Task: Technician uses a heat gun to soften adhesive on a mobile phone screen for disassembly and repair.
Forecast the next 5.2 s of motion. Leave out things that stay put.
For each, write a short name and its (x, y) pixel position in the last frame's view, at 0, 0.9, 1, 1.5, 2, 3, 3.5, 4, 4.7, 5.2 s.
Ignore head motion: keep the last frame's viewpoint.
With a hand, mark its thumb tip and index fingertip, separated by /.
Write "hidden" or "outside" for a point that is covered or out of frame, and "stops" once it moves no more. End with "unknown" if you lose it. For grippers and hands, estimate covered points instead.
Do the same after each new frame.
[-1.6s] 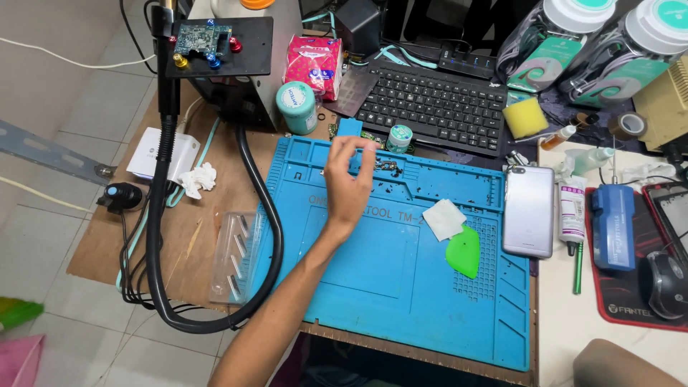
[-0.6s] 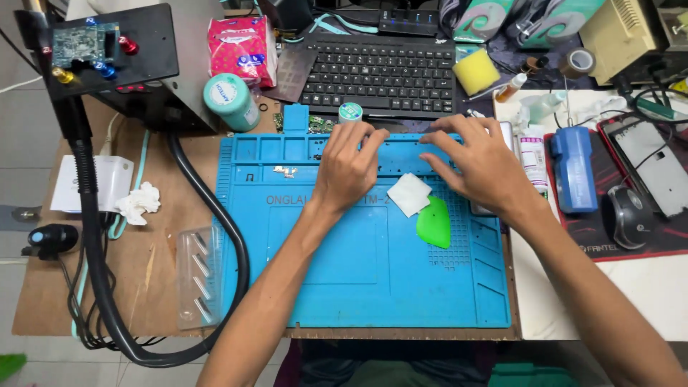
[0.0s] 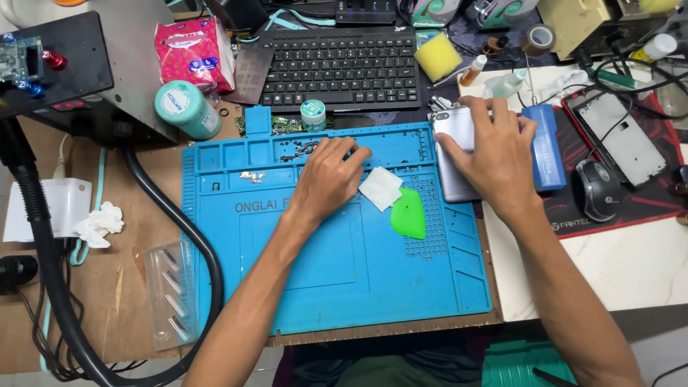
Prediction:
silver smartphone: (455, 156) (461, 150) (434, 158) (400, 168) (400, 166) (460, 159) stops
left hand: (356, 161)/(367, 158) (368, 161)/(388, 143) (385, 169)/(406, 144) (384, 172)/(397, 152) (379, 166)/(391, 148) (398, 189)/(408, 177) (401, 185)/(407, 182) (406, 193)/(416, 190) (437, 192)/(443, 185) (577, 214)/(581, 211)
right hand: (444, 136)/(464, 101) (484, 103)/(485, 82) (463, 116)/(463, 94) (435, 135)/(418, 116) (428, 144)/(415, 118) (475, 115)/(470, 104) (467, 119)/(480, 102) (470, 117)/(486, 102) (587, 127)/(585, 148) (623, 169)/(643, 135)

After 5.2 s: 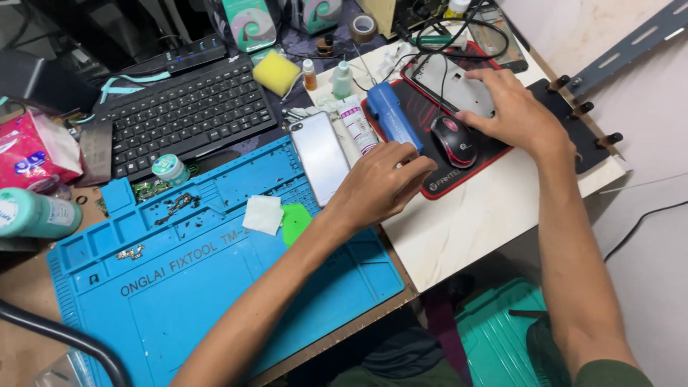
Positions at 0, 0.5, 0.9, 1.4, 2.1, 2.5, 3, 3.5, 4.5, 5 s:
grey phone midframe with black edges: (457, 88) (456, 85) (478, 94) (505, 106) (377, 152) (232, 211) (203, 235) (188, 220) (172, 217) (169, 224)
red-edged phone screen with shiny back: hidden hidden hidden hidden (302, 148) (89, 266) (94, 291) (99, 315) stops
left hand: (424, 172)/(427, 168) (431, 176)/(436, 169) (418, 178)/(424, 172) (413, 184)/(422, 177) (311, 157)/(320, 156) (164, 179)/(178, 172) (159, 163)/(172, 159) (112, 180)/(133, 161) (204, 182)/(213, 156) (205, 183)/(213, 155)
right hand: (460, 115)/(466, 80) (449, 115)/(461, 73) (471, 126)/(491, 87) (489, 138)/(526, 96) (385, 177)/(406, 126) (271, 230)/(273, 179) (250, 247)/(239, 209) (232, 234)/(221, 184) (242, 224)/(229, 193) (247, 221)/(233, 194)

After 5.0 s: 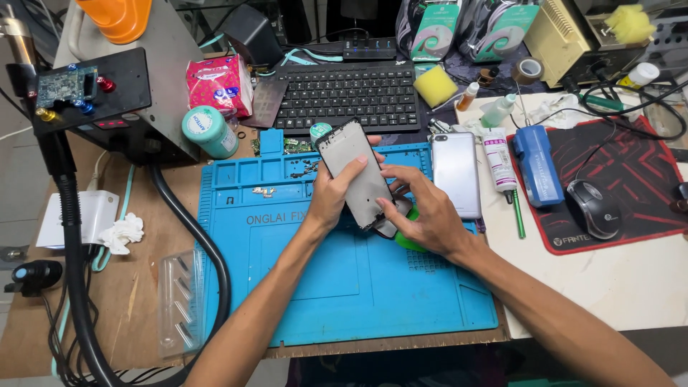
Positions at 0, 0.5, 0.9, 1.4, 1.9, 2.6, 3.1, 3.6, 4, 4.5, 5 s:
grey phone midframe with black edges: (356, 174) (348, 175) (329, 169) (319, 170) (320, 176) (348, 186) (418, 173) (451, 173) (435, 172) (409, 177) (363, 171)
blue rotary glue remover tool: (537, 164) (537, 164) (537, 164) (537, 164) (537, 164) (537, 164) (537, 164) (537, 149) (562, 124) (542, 121) (462, 149)
left hand: (368, 155)/(379, 134) (356, 156)/(367, 136) (337, 151)/(347, 126) (324, 148)/(341, 129) (273, 135)/(352, 131) (317, 144)/(383, 147) (394, 122)/(456, 139) (428, 121)/(487, 142) (411, 122)/(471, 137) (385, 124)/(444, 142) (327, 130)/(390, 129)
right hand: (380, 200)/(382, 173) (377, 206)/(377, 180) (383, 200)/(379, 184) (386, 190)/(383, 183) (385, 188)/(381, 185) (404, 177)/(414, 188) (524, 134)/(556, 123) (522, 143)/(553, 142) (558, 117)/(579, 116) (512, 112)/(544, 110) (436, 160)/(468, 128)

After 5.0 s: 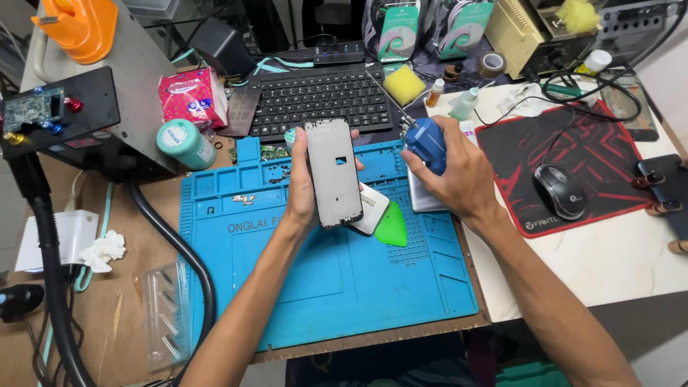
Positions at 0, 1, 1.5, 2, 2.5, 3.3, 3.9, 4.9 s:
grey phone midframe with black edges: (334, 172) (316, 180) (308, 177) (298, 175) (308, 177) (300, 173) (289, 170) (306, 173)
blue rotary glue remover tool: (427, 144) (395, 172) (397, 167) (394, 150) (412, 156) (411, 160) (409, 161) (471, 128)
left hand: (295, 134)/(358, 129) (283, 146)/(342, 137) (266, 143)/(333, 131) (255, 142)/(321, 124) (274, 144)/(333, 132) (267, 147)/(328, 134) (243, 134)/(318, 118) (266, 138)/(333, 129)
right hand: (404, 156)/(433, 124) (378, 187)/(393, 149) (380, 182)/(395, 147) (379, 165)/(391, 127) (400, 174)/(405, 136) (397, 176)/(400, 138) (396, 178)/(401, 139) (454, 106)/(472, 104)

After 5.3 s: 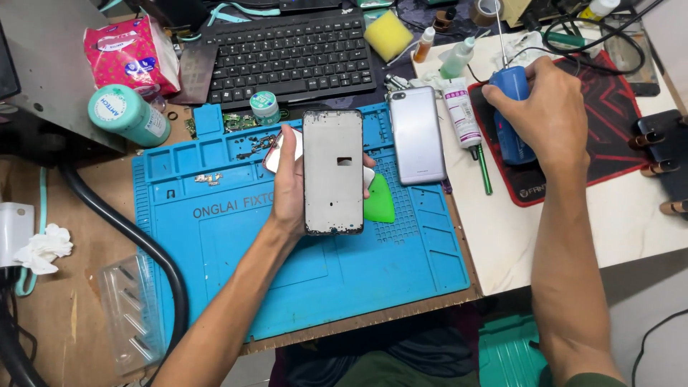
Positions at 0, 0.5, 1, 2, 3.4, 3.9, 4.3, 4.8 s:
grey phone midframe with black edges: (333, 172) (342, 179) (307, 157) (238, 135) (453, 183) (443, 179) (349, 170) (310, 184)
red-edged phone screen with shiny back: (282, 154) (282, 154) (282, 154) (368, 143) (591, 123) stops
blue rotary glue remover tool: (513, 113) (503, 121) (504, 124) (504, 124) (504, 124) (497, 108) (519, 102) (469, 121)
left hand: (285, 128)/(363, 139) (288, 130)/(375, 144) (243, 121)/(335, 126) (158, 116)/(253, 90) (447, 134)/(480, 153) (471, 157)/(455, 157) (347, 144)/(346, 129) (300, 168)/(290, 153)
right hand: (486, 88)/(525, 85) (473, 99)/(516, 92) (360, 135)/(375, 93) (369, 178)/(383, 115) (586, 122)/(629, 97) (484, 130)/(511, 89) (514, 110)/(538, 78) (456, 115)/(470, 76)

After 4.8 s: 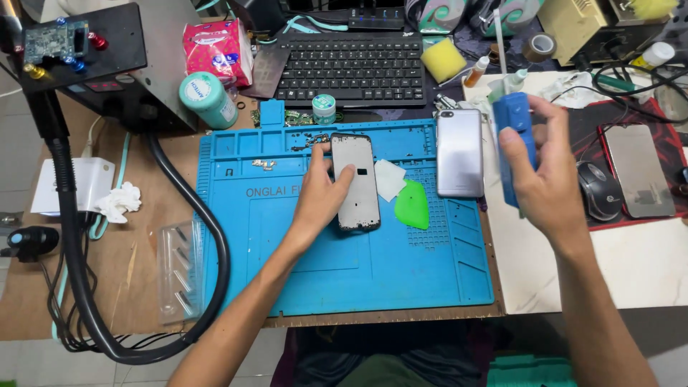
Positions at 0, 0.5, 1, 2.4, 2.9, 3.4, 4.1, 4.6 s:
blue rotary glue remover tool: (516, 142) (415, 158) (400, 172) (410, 184) stops
black heat gun wand with hose: (44, 105) (44, 105) (44, 105) outside outside outside outside outside
left hand: (350, 165)/(341, 151) (286, 144)/(298, 134) (25, 148)/(79, 133) outside outside outside stops
right hand: (507, 134)/(523, 102) (402, 169)/(413, 135) (376, 173)/(390, 132) (182, 139)/(141, 109) (182, 141)/(138, 107) (184, 149)/(143, 112) stops

